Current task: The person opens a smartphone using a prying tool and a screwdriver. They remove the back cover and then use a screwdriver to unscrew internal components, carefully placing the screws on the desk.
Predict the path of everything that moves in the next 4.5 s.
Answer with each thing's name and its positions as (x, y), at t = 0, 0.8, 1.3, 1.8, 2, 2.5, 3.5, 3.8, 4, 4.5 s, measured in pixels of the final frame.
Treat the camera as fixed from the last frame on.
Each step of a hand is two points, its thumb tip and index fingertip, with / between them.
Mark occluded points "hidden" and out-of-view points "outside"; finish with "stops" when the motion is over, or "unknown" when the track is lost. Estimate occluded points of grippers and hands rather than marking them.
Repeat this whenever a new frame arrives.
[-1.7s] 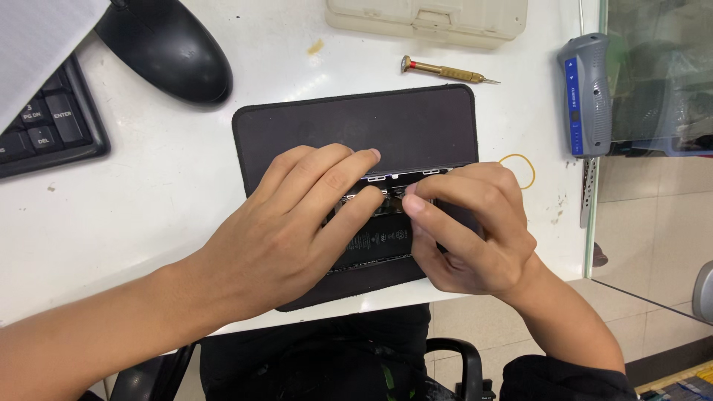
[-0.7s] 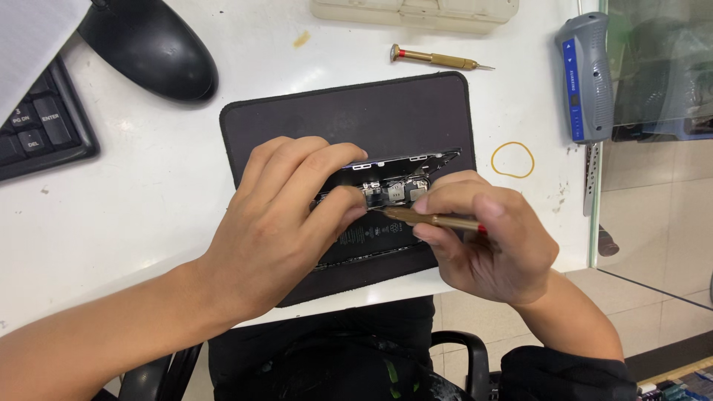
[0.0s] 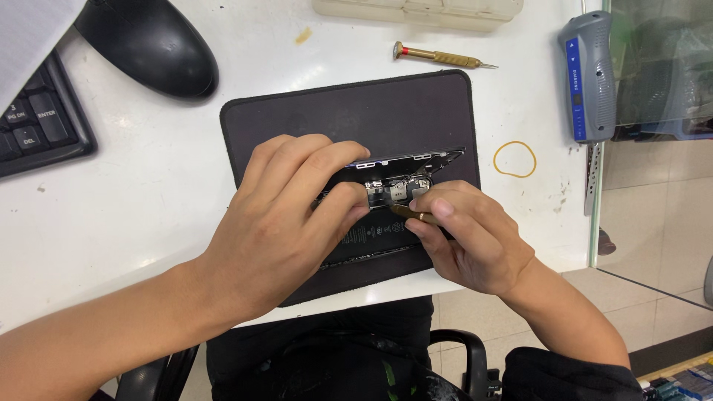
gold precision screwdriver with red cap: (421, 216) hidden hidden hidden hidden (466, 234) (425, 225) (418, 223) (413, 222) (391, 225)
left hand: (368, 215)/(352, 203) (366, 217)/(350, 203) (366, 222)/(350, 207) (369, 228)/(352, 211) (369, 222)/(350, 209) (368, 233)/(353, 216) (370, 225)/(352, 212) stops
right hand: (412, 221)/(436, 202) (399, 223)/(403, 207) (389, 227)/(393, 211) (410, 212)/(416, 201) (412, 220)/(420, 207) (438, 235)/(526, 200) (410, 226)/(443, 213) (408, 225)/(435, 214) (405, 226)/(434, 216) (392, 238)/(413, 237)

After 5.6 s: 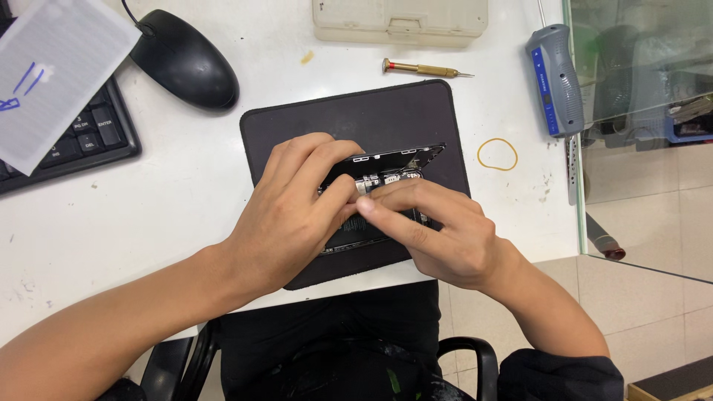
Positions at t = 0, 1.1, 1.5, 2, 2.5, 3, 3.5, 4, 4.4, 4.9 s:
gold precision screwdriver with red cap: hidden (397, 200) (436, 192) (421, 207) (432, 221) (428, 217) (425, 215) (425, 213) (426, 212) (466, 219)
right hand: (381, 215)/(361, 202) (381, 206)/(399, 173) (424, 196)/(463, 145) (412, 214)/(442, 190) (433, 219)/(452, 204) (426, 215)/(444, 196) (425, 212)/(439, 191) (425, 210)/(438, 188) (426, 209)/(435, 188) (468, 217)/(479, 199)

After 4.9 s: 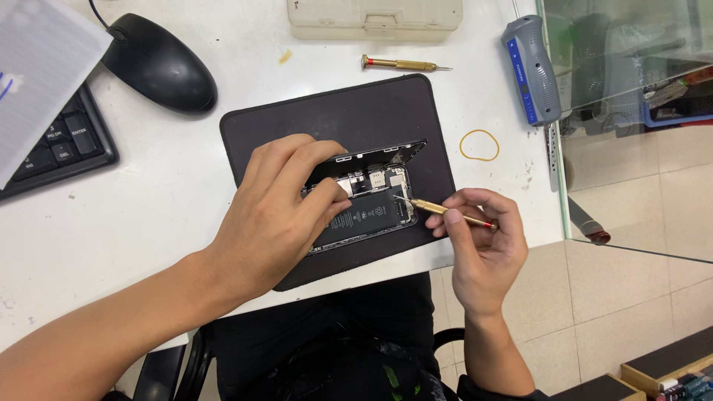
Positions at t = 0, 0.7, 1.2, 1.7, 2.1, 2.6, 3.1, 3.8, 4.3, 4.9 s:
gold precision screwdriver with red cap: (448, 212) (456, 179) (472, 189) stops
right hand: (451, 210)/(461, 193) (450, 201)/(447, 185) (406, 221)/(376, 194) (400, 220)/(369, 192) (404, 211)/(370, 194) (403, 213)/(370, 197) (377, 228)/(367, 209) (373, 211)/(368, 192) (373, 208)/(368, 188) (366, 219)/(365, 207)

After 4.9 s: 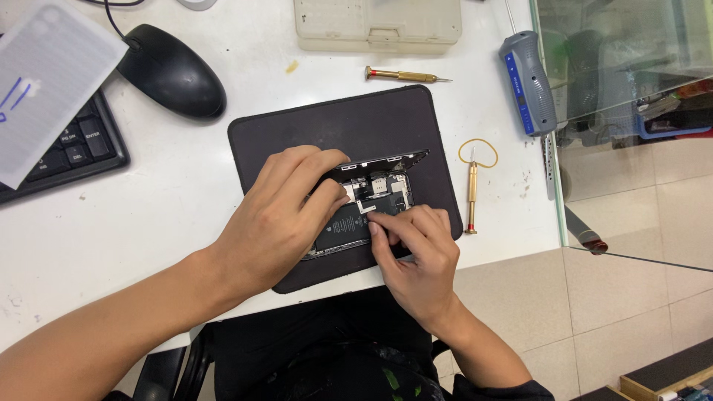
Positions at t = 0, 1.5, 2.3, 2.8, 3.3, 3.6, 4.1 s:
opened black smartphone: (356, 208) (358, 209) (355, 209) (356, 208) (360, 216) (366, 216) (376, 216)
left hand: (346, 207)/(336, 194) (345, 207)/(336, 195) (341, 205)/(332, 193) (343, 206)/(333, 194) (331, 141)/(319, 130) outside outside
right hand: (370, 223)/(370, 212) (396, 220)/(400, 213) outside (383, 17)/(379, 2) (411, 170)/(404, 158) (412, 172)/(407, 161) (414, 181)/(409, 169)

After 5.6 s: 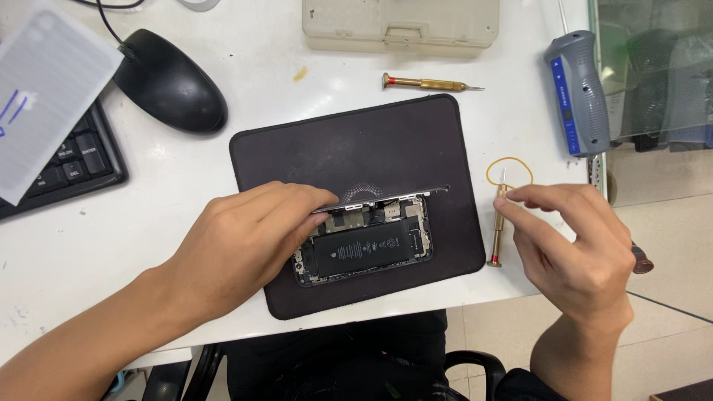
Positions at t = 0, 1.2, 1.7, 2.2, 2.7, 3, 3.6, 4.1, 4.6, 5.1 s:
gold precision screwdriver with red cap: (499, 219) (499, 219) (499, 219) (499, 219) (499, 219) (499, 219) (519, 266) (394, 216) (377, 213) (358, 220)
opened black smartphone: (363, 235) (352, 240) (351, 243) (352, 242) (350, 242) (353, 242) (347, 244) (339, 248) stops
left hand: (325, 222)/(327, 205) (323, 220)/(322, 202) (321, 222)/(320, 207) (320, 225)/(319, 210) (318, 226)/(320, 210) (314, 227)/(318, 207) (316, 220)/(322, 198) (312, 217)/(324, 187) stops
right hand: (513, 207)/(500, 196) (406, 270)/(378, 223) (414, 255)/(375, 226) (414, 252)/(376, 224) (418, 252)/(382, 224) (494, 248)/(480, 217) (495, 246)/(499, 234) (372, 223)/(402, 189) (365, 218)/(380, 194) (343, 230)/(352, 211)

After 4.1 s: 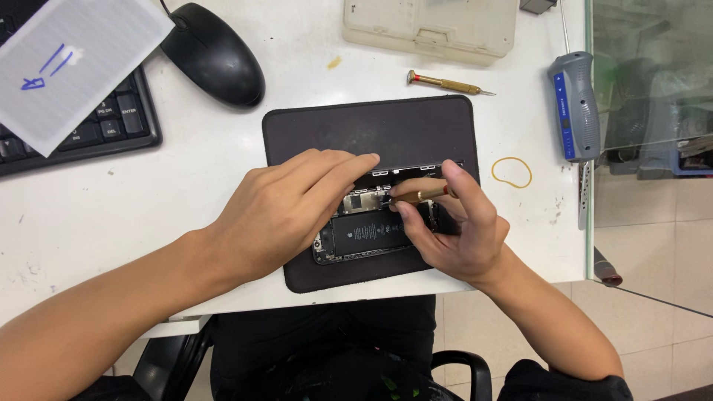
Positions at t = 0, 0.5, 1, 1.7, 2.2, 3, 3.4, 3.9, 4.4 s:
gold precision screwdriver with red cap: (423, 194) (403, 192) (387, 196) hidden hidden (441, 193) (417, 182) (412, 200) (407, 197)
left hand: (350, 189)/(365, 160) (347, 187)/(365, 158) (346, 188)/(364, 160) (339, 187)/(365, 156) (346, 201)/(373, 172) (364, 214)/(363, 195) (366, 210)/(360, 196) (360, 203)/(351, 196) (359, 204)/(350, 198)
right hand: (400, 200)/(448, 160) (391, 197)/(420, 168) (373, 205)/(396, 180) (388, 189)/(401, 169) (402, 191)/(405, 164) (433, 197)/(492, 149) (416, 189)/(461, 135) (401, 202)/(428, 171) (393, 201)/(417, 170)

